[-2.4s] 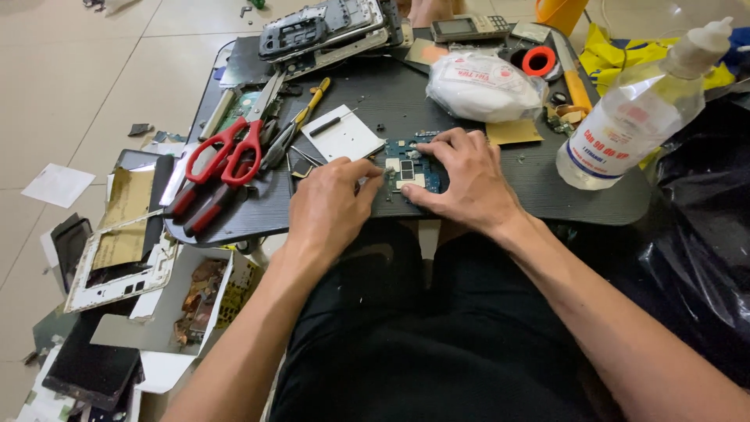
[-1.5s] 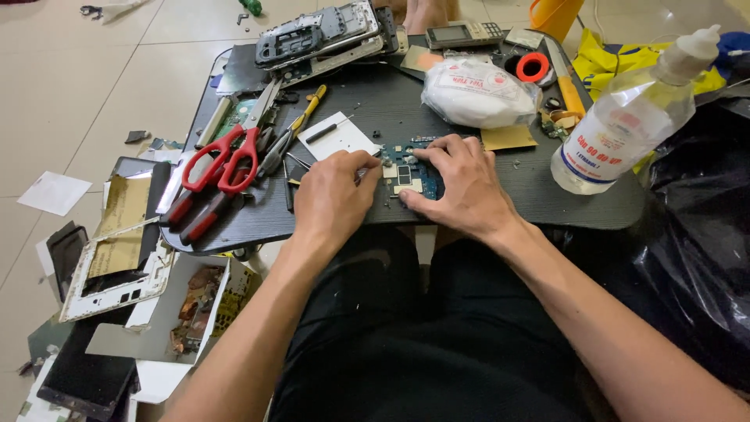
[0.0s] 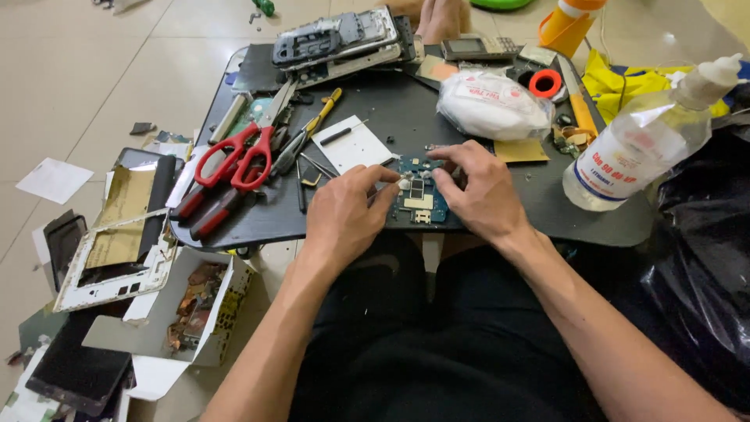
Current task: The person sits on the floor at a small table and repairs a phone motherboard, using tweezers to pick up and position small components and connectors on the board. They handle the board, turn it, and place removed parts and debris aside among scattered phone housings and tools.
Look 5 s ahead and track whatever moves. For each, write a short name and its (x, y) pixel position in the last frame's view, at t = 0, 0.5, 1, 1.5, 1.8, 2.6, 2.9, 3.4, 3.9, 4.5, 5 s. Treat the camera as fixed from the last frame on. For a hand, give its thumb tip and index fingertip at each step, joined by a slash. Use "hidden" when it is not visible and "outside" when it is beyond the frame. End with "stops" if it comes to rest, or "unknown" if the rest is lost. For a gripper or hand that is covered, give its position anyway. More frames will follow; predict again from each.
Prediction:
metal tweezers: (382, 190) (383, 189) (383, 190) (382, 190) (383, 189) (412, 174) (408, 164) (407, 162) (409, 163) (409, 170) (412, 175)
left hand: (391, 191)/(397, 182) (392, 192)/(395, 184) (390, 188)/(393, 182) (391, 188)/(393, 178) (390, 188)/(393, 179) (422, 176)/(423, 170) (412, 166)/(411, 164) (406, 165)/(408, 163) (411, 169)/(411, 165) (417, 171)/(413, 167) (423, 177)/(420, 174)
right hand: (436, 168)/(431, 157) (437, 164)/(437, 161) (425, 171)/(427, 173) (459, 144)/(460, 139) (455, 162)/(460, 152) (436, 169)/(431, 161) (464, 174)/(449, 164) (456, 192)/(450, 183) (444, 165)/(444, 150) (448, 169)/(436, 158) (449, 172)/(436, 161)

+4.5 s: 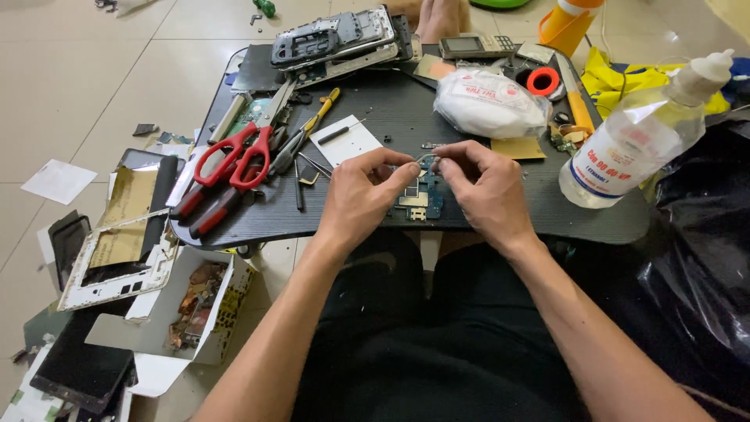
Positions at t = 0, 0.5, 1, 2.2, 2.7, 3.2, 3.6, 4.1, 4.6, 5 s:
metal tweezers: (407, 166) (409, 171) (409, 171) (414, 168) (412, 171) (413, 170) (400, 161) (388, 190) stops
left hand: (414, 167)/(411, 164) (420, 173)/(417, 170) (417, 170)/(416, 169) (419, 171)/(417, 170) (414, 175)/(416, 171) (416, 173)/(417, 170) (404, 167)/(402, 164) (397, 196)/(397, 192) stops
right hand: (445, 165)/(433, 154) (446, 168)/(434, 157) (433, 170)/(430, 161) (437, 157)/(430, 171) (430, 164)/(433, 171) (432, 162)/(431, 169) (414, 172)/(429, 154) (400, 198)/(421, 164) stops

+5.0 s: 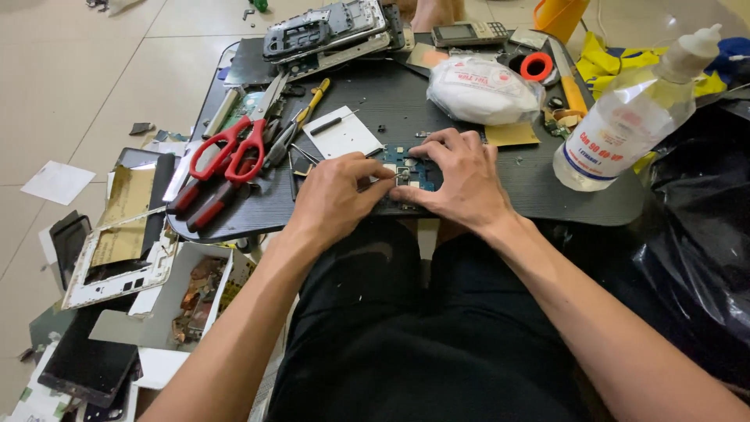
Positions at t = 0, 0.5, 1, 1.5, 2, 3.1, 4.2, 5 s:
left hand: (386, 185)/(389, 180) (391, 178)/(391, 175) (382, 176)/(383, 172) (381, 182)/(382, 178) (381, 190)/(381, 185) (378, 185)/(380, 181) (387, 180)/(389, 176) (379, 178)/(381, 167)
right hand: (391, 191)/(412, 154) (392, 189)/(412, 153) (391, 186)/(411, 150) (391, 187)/(409, 153) (390, 185)/(410, 150) (391, 185)/(411, 153) (406, 179)/(411, 171) (412, 181)/(416, 169)

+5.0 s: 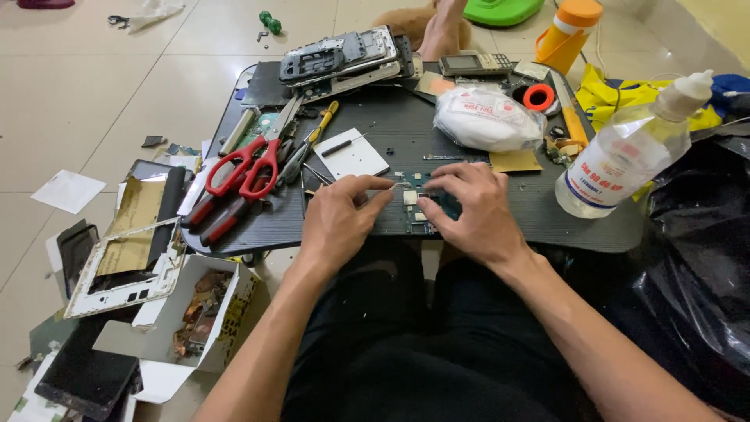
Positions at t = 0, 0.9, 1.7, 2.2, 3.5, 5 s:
right hand: (420, 201)/(424, 189) (412, 190)/(423, 168) (416, 178)/(428, 189) (417, 177)/(429, 189) (416, 186)/(417, 179) (395, 201)/(421, 173)

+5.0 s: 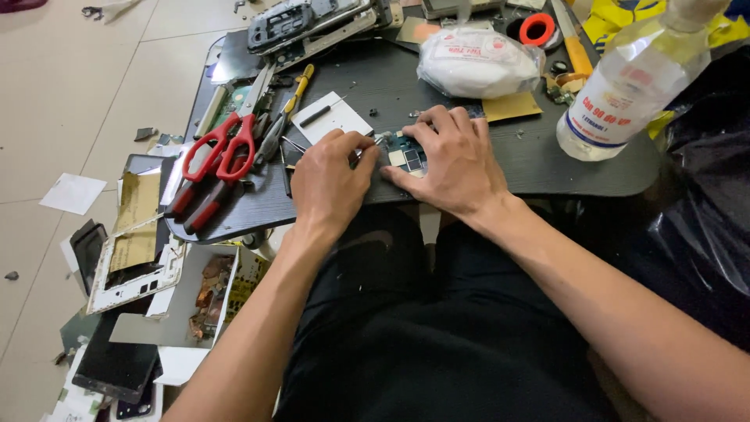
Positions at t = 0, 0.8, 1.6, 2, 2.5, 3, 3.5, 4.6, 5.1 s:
right hand: (383, 167)/(410, 133) (386, 164)/(410, 135) (388, 163)/(413, 139) (385, 166)/(413, 141) (385, 164)/(412, 140) (385, 163)/(411, 142) (387, 164)/(410, 140) (391, 164)/(411, 135) (412, 166)/(403, 141)

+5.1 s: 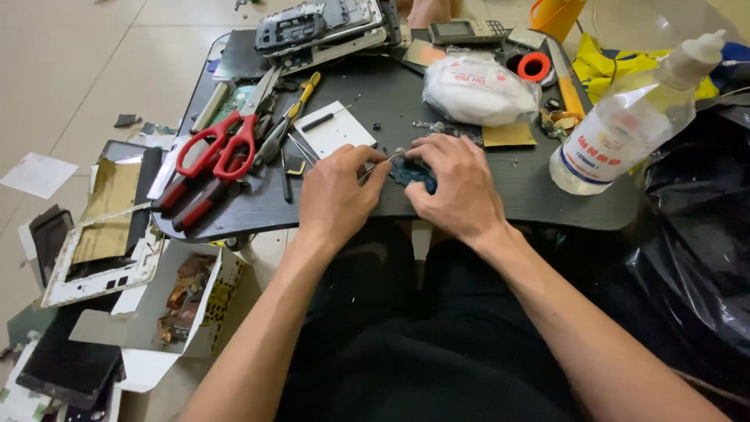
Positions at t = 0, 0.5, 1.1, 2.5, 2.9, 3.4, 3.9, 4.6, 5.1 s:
blue phone motherboard: (415, 172) (424, 180) (419, 170) (440, 156) (446, 142) stops
metal tweezers: (375, 168) (376, 172) (377, 173) (382, 172) (384, 173) (384, 174) (382, 173) (399, 168) (395, 169)
small dark phone component: hidden hidden hidden (406, 172) (413, 172) (410, 169) (408, 169) (421, 165) (419, 168)
left hand: (384, 168)/(384, 165) (380, 173)/(382, 169) (382, 175)/(389, 167) (383, 176)/(384, 169) (384, 177)/(384, 173) (384, 174)/(383, 170) (384, 176)/(384, 179) (400, 169)/(394, 178) (400, 172)/(394, 178)
right hand: (415, 183)/(408, 158) (399, 182)/(409, 168) (399, 182)/(410, 144) (420, 173)/(418, 145) (409, 177)/(411, 162) (409, 174)/(410, 167) (406, 173)/(408, 167) (415, 169)/(422, 167) (417, 168)/(416, 161)

